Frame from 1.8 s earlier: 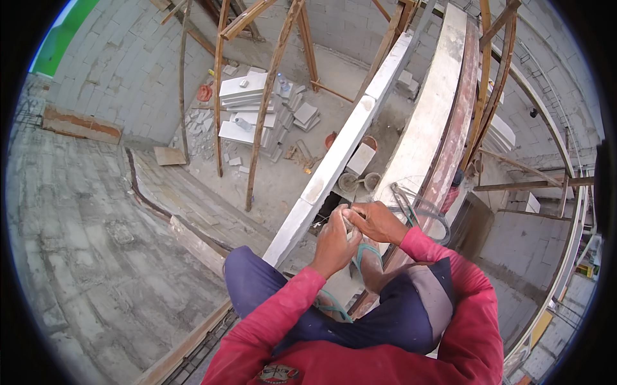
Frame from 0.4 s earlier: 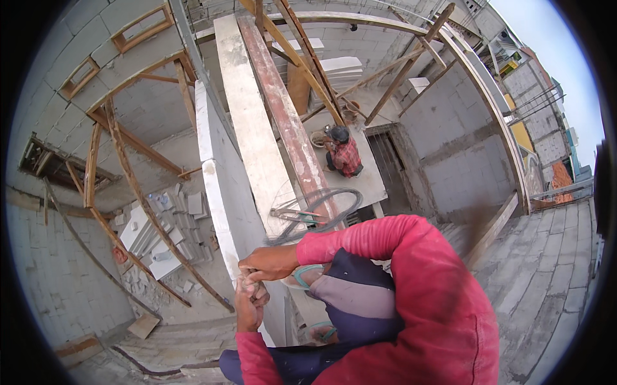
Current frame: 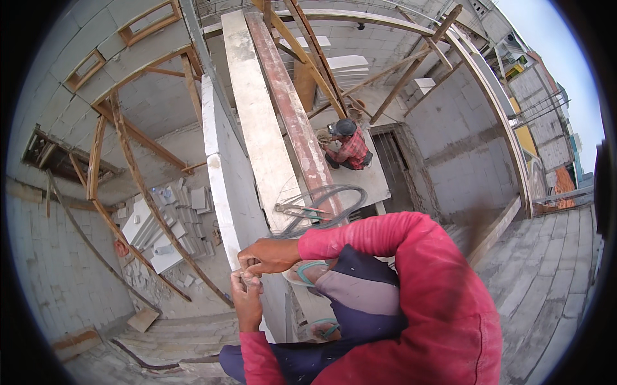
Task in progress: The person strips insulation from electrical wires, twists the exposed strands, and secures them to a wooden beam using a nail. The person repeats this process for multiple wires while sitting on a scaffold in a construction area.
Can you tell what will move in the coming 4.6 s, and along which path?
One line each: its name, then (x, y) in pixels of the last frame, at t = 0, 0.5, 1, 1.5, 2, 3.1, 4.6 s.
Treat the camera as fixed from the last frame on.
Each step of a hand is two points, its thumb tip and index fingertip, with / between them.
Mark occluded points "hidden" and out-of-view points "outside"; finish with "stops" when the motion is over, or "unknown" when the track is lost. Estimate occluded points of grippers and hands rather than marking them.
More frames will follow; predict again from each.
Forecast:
round metal plumb bob: (245, 276) (248, 277) (255, 282) (248, 290) (240, 306) (233, 312) (223, 319)
small brass screw cap: hidden hidden hidden (245, 276) (233, 283) (230, 287) (222, 298)
thin knotted white string: hidden hidden hidden (237, 283) (226, 287) (222, 291) (216, 286)
left hand: (255, 277)/(249, 273) (258, 280)/(239, 259) (263, 280)/(238, 259) (255, 295)/(222, 268) (248, 309)/(211, 284) (211, 305)/(221, 290) (223, 306)/(218, 298)
right hand: (248, 276)/(253, 270) (250, 277)/(255, 271) (256, 281)/(255, 274) (245, 275)/(247, 274) (237, 287)/(230, 282) (236, 291)/(227, 286) (211, 274)/(210, 267)

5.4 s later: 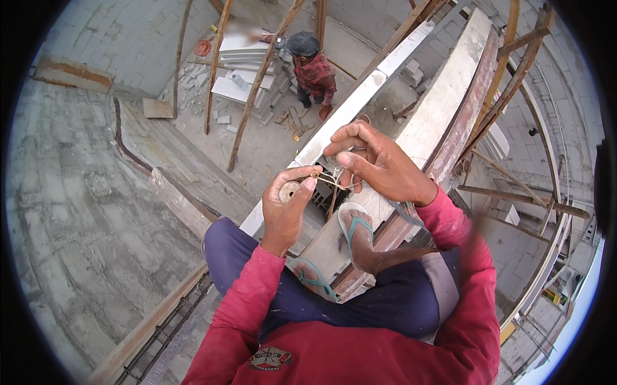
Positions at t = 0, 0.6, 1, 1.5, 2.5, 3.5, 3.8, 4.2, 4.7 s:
round metal plumb bob: (290, 192) (277, 191) (309, 188) (320, 180) (333, 155) (325, 166) (303, 170) (310, 187) (344, 210)
small brass screw cap: (315, 174) (296, 178) (327, 182) (336, 175) (351, 149) hidden hidden (326, 181) (354, 201)
thin knotted white string: (335, 181) (302, 185) (324, 188) (336, 181) hidden hidden hidden hidden (333, 184)
left hand: (309, 181)/(310, 169) (290, 178)/(290, 169) (323, 183)/(322, 177) (333, 174)/(332, 170) (346, 147)/(347, 141) (336, 162)/(338, 155) (317, 163)/(319, 157) (321, 177)/(320, 174) (347, 198)/(351, 195)
right hand: (341, 159)/(338, 152) (395, 162)/(395, 159) (389, 168)/(386, 161) (424, 158)/(420, 167) (367, 149)/(365, 138) (360, 158)/(357, 151) (428, 143)/(443, 138) (401, 195)/(400, 190) (381, 210)/(379, 205)

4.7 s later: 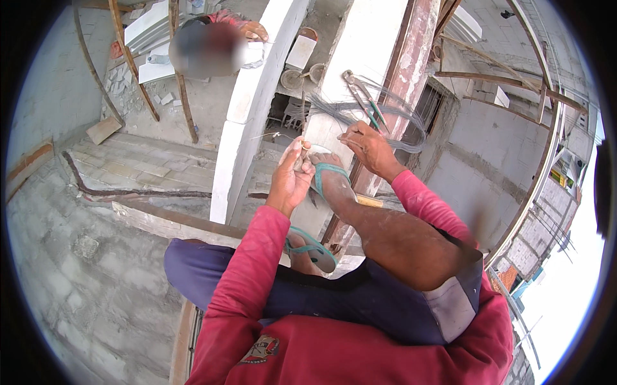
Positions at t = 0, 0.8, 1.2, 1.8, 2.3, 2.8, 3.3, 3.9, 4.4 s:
round metal plumb bob: (299, 162) (323, 156) (326, 156) (325, 148) (323, 149) (328, 160) (329, 161) (326, 154) (324, 151)
small brass screw cap: (307, 145) (338, 144) (342, 146) (341, 142) (340, 142) (337, 139) (338, 139) stops
thin knotted white string: (273, 136) (283, 130) (286, 133) (285, 134) (286, 132) (287, 130) (289, 129) hidden hidden
left hand: (296, 146)/(301, 139) (336, 146)/(334, 139) (340, 149)/(339, 143) (339, 148)/(338, 143) (339, 146)/(337, 140) (334, 142)/(333, 137) (337, 144)/(335, 137) (344, 148)/(342, 141) (343, 148)/(340, 141)
right hand: (347, 143)/(342, 138) (349, 149)/(345, 142) (350, 148)/(350, 142) (347, 148)/(345, 140) (348, 147)/(344, 140) (349, 146)/(349, 140) (348, 148)/(348, 141) (353, 149)/(356, 133) (355, 148)/(358, 134)

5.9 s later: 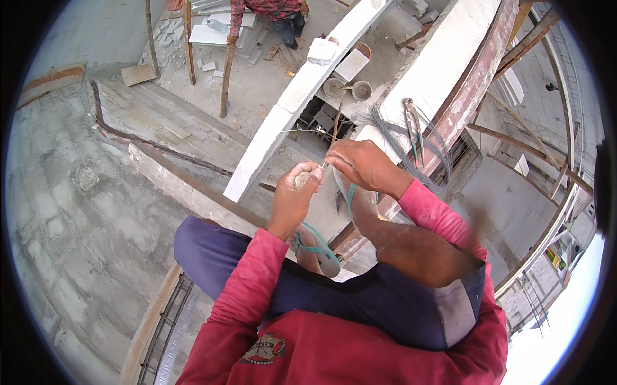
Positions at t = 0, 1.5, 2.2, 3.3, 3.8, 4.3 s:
round metal plumb bob: (304, 179) (266, 218) (243, 203) (245, 218) (237, 214) (241, 247)
small brass screw cap: (323, 168) (286, 203) (263, 182) (266, 205) (250, 195) hidden
thin knotted white string: (319, 131) (271, 186) (268, 171) (284, 149) (253, 156) (216, 175)
left hand: (316, 170)/(319, 169) (282, 206)/(298, 213) (261, 191)/(264, 172) (266, 211)/(262, 200) (252, 201)/(248, 192) (260, 243)/(266, 230)
right hand: (329, 163)/(334, 159) (255, 146)/(280, 169) (273, 190)/(265, 177) (288, 206)/(281, 195) (254, 204)/(257, 195) (226, 229)/(247, 245)

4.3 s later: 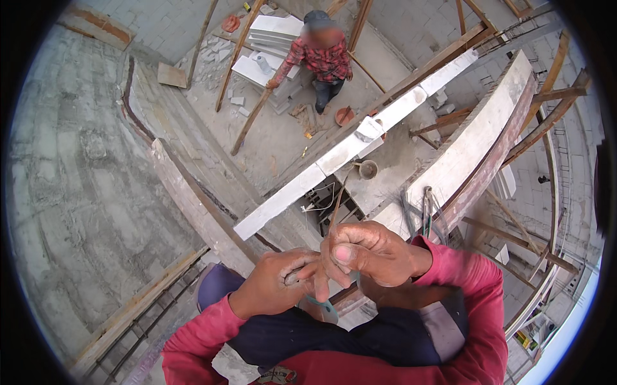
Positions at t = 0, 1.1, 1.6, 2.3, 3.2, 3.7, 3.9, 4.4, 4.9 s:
round metal plumb bob: (294, 278) (290, 308) (254, 244) (268, 238) (265, 244) (262, 243) (251, 230) (245, 210) (238, 209)
metal pincers with green handles: (427, 210) (427, 210) (427, 210) (434, 198) (323, 222) (323, 231) (309, 219) (301, 199) (302, 190)
small brass screw cap: hidden hidden (268, 224) (290, 223) (285, 223) (282, 225) (272, 209) (264, 191) (260, 194)
thin knotted white string: (308, 208) hidden (282, 218) (298, 216) (294, 211) (294, 207) hidden hidden hidden
left hand: (320, 277)/(321, 267) (312, 302)/(315, 318) (263, 226)/(270, 222) (290, 228)/(293, 215) (285, 233)/(287, 210) (282, 232)/(281, 216) (271, 218)/(268, 206) (262, 194)/(261, 186) (259, 203)/(259, 191)
right hand: (341, 252)/(340, 270) (325, 277)/(340, 288) (440, 168)/(442, 167) (433, 211)/(430, 206) (367, 235)/(344, 221) (346, 240)/(337, 220) (331, 234)/(329, 218) (321, 209)/(316, 195) (331, 196)/(322, 182)

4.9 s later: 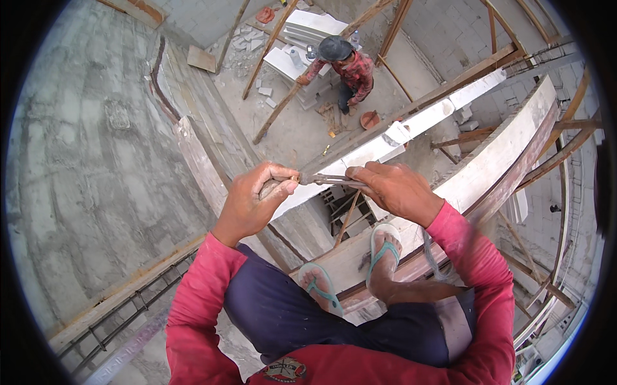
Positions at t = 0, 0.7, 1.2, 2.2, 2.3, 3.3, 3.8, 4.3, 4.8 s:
round metal plumb bob: (271, 190) hidden hidden hidden hidden hidden (274, 211) hidden hidden
metal pincers with green handles: (335, 180) (328, 185) (327, 196) (314, 191) (314, 192) (317, 203) (309, 207) (306, 205) (309, 179)
thin knotted white string: hidden hidden hidden (289, 186) (289, 186) (299, 197) (291, 198) (286, 201) hidden
left hand: (293, 186)/(293, 176) (296, 184)/(293, 184) (292, 187)/(290, 189) (272, 180)/(274, 184) (272, 181)/(274, 183) (278, 186)/(279, 197) (270, 186)/(276, 197) (274, 193)/(272, 206) (278, 176)/(281, 192)
right hand: (360, 190)/(353, 176) (350, 194)/(347, 181) (341, 208)/(347, 207) (342, 208)/(344, 183) (341, 209)/(343, 184) (335, 223)/(340, 202) (323, 235)/(329, 230) (351, 210)/(317, 192) (349, 182)/(316, 164)

